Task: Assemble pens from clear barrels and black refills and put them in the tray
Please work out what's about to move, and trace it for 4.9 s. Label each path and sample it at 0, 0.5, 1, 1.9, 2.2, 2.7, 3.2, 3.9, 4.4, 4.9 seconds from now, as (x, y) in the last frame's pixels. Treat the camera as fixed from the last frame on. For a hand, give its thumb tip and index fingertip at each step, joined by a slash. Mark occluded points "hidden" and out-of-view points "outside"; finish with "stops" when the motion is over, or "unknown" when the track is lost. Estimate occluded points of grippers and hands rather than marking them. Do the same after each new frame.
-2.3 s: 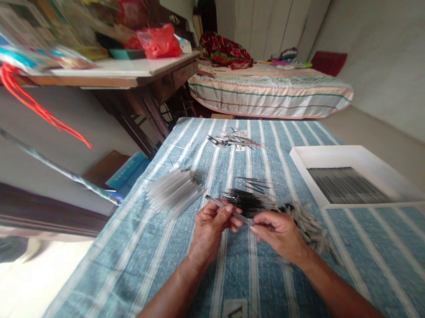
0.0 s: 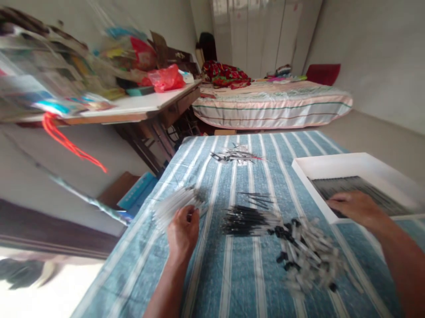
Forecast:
clear pen barrel: hidden hidden hidden (224, 247) (229, 250) (231, 255) (231, 257) (228, 250) (235, 241) (239, 246)
black pen refill: hidden hidden hidden hidden hidden hidden hidden (265, 216) (265, 223) (263, 232)
left hand: (198, 210)/(198, 209) (200, 218)/(199, 216) (203, 216)/(202, 217) (230, 218)/(231, 230) (239, 224)/(236, 234) (243, 229)/(240, 239) (246, 234)/(243, 242) (242, 235)/(242, 239) (243, 238)/(244, 243) (245, 251)/(244, 259)

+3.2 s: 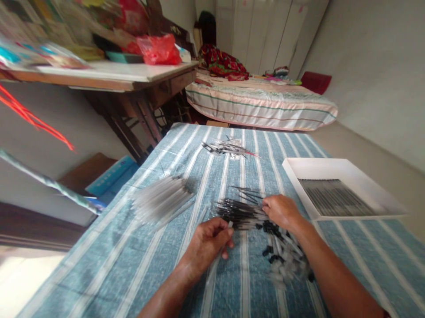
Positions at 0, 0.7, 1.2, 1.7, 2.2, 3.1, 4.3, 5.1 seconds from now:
clear pen barrel: (218, 252) (215, 245) (223, 235) (227, 241) (228, 236) (230, 238) (235, 246) (234, 244)
black pen refill: hidden (254, 212) (253, 219) (252, 227) (247, 224) hidden hidden hidden
left hand: (236, 229)/(231, 237) (232, 229)/(231, 233) (232, 232)/(232, 238) (233, 246)/(231, 254) (235, 240)/(234, 244) (237, 241)/(238, 241) (243, 248)/(242, 256) (240, 246)/(240, 254)
right hand: (265, 207)/(266, 212) (272, 208)/(269, 216) (273, 212)/(274, 223) (271, 217)/(272, 226) (261, 228)/(253, 224) (250, 233)/(251, 233) (246, 241)/(244, 246) (245, 237)/(244, 245)

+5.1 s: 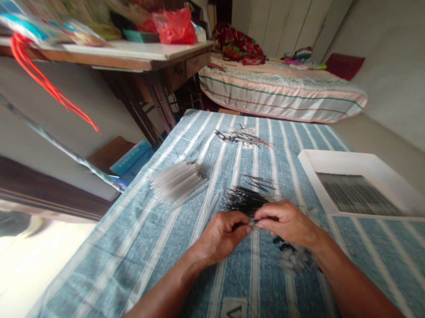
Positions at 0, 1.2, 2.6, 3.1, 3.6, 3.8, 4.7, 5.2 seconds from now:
clear pen barrel: (246, 227) (246, 225) (245, 217) (246, 219) (238, 210) (236, 208) (237, 217) (239, 216)
left hand: (252, 229)/(252, 237) (251, 228)/(251, 233) (248, 220)/(253, 224) (247, 220)/(248, 225) (245, 212)/(240, 216) (246, 209)/(236, 212) (239, 203)/(234, 204) (240, 203)/(235, 206)
right hand: (257, 222)/(256, 228) (254, 224)/(259, 229) (252, 211)/(256, 221) (257, 207)/(263, 219) (283, 235)/(282, 240) (280, 240)/(283, 245) (271, 227)/(267, 229) (285, 234)/(286, 235)

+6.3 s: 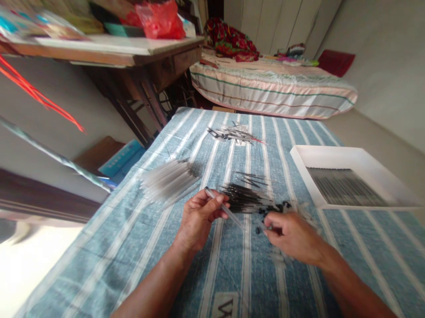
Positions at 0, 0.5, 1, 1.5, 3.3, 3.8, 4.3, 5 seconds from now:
clear pen barrel: (225, 209) (231, 214) (231, 211) (232, 211) (313, 177) hidden hidden hidden
clear pen cap: (271, 228) (259, 237) (262, 231) (252, 226) hidden hidden hidden hidden
right hand: (267, 230)/(269, 236) (257, 242)/(263, 247) (254, 233)/(256, 238) (253, 228)/(250, 234) (317, 180)/(313, 186) (318, 185)/(316, 192) unknown

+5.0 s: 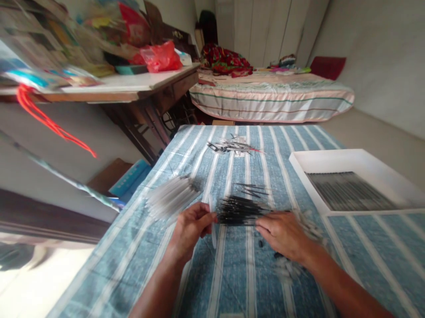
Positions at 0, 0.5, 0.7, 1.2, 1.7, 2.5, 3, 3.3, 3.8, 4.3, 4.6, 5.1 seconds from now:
clear pen barrel: (212, 223) (208, 215) (206, 215) (207, 240) (209, 247) (213, 251) (214, 252) (222, 256) (231, 240) (232, 240) (233, 245) (238, 261)
black pen refill: (249, 223) (246, 230) (246, 231) (256, 220) (256, 226) (257, 228) (256, 230) (254, 235) hidden hidden hidden hidden
left hand: (218, 213)/(214, 217) (210, 209)/(208, 213) (209, 208)/(208, 214) (220, 236)/(225, 235) (222, 247)/(227, 245) (226, 252)/(229, 256) (228, 254)/(230, 257) (240, 258)/(237, 261) (236, 241)/(238, 240) (240, 243)/(239, 243) (242, 247)/(242, 247) (250, 263)/(248, 264)
right hand: (260, 226)/(262, 233) (261, 233)/(260, 236) (261, 233)/(259, 237) (275, 222)/(271, 225) (276, 224)/(274, 229) (277, 223)/(276, 228) (277, 224)/(276, 229) (267, 234)/(263, 240) (285, 218)/(282, 224) (281, 237)/(280, 237) (276, 232)/(276, 236) (261, 233)/(262, 232)

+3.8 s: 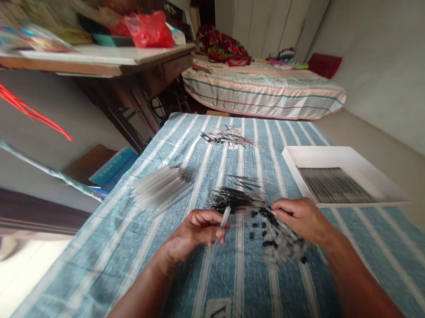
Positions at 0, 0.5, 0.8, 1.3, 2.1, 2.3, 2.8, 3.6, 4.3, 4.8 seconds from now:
clear pen barrel: (220, 231) (222, 231) (223, 235) (227, 251) (226, 250) (224, 253) (222, 254) (223, 253) (225, 253) (236, 242)
small black pen end plug: hidden hidden hidden (251, 222) (249, 227) (249, 227) (249, 231) (249, 231) (251, 233) (254, 226)
left hand: (226, 232)/(228, 231) (229, 234)/(229, 234) (231, 237)/(231, 237) (239, 252)/(237, 253) (239, 252)/(237, 252) (239, 253)/(235, 254) (237, 256)/(232, 258) (238, 257)/(232, 256) (239, 256)/(232, 254) (246, 248)/(236, 251)
right hand: (275, 210)/(272, 215) (269, 227)/(269, 228) (265, 223)/(265, 227) (251, 224)/(252, 223) (249, 229)/(250, 227) (249, 231)/(250, 229) (246, 235)/(248, 235) (245, 233)/(251, 240) (246, 228)/(255, 240) (247, 223)/(259, 236)

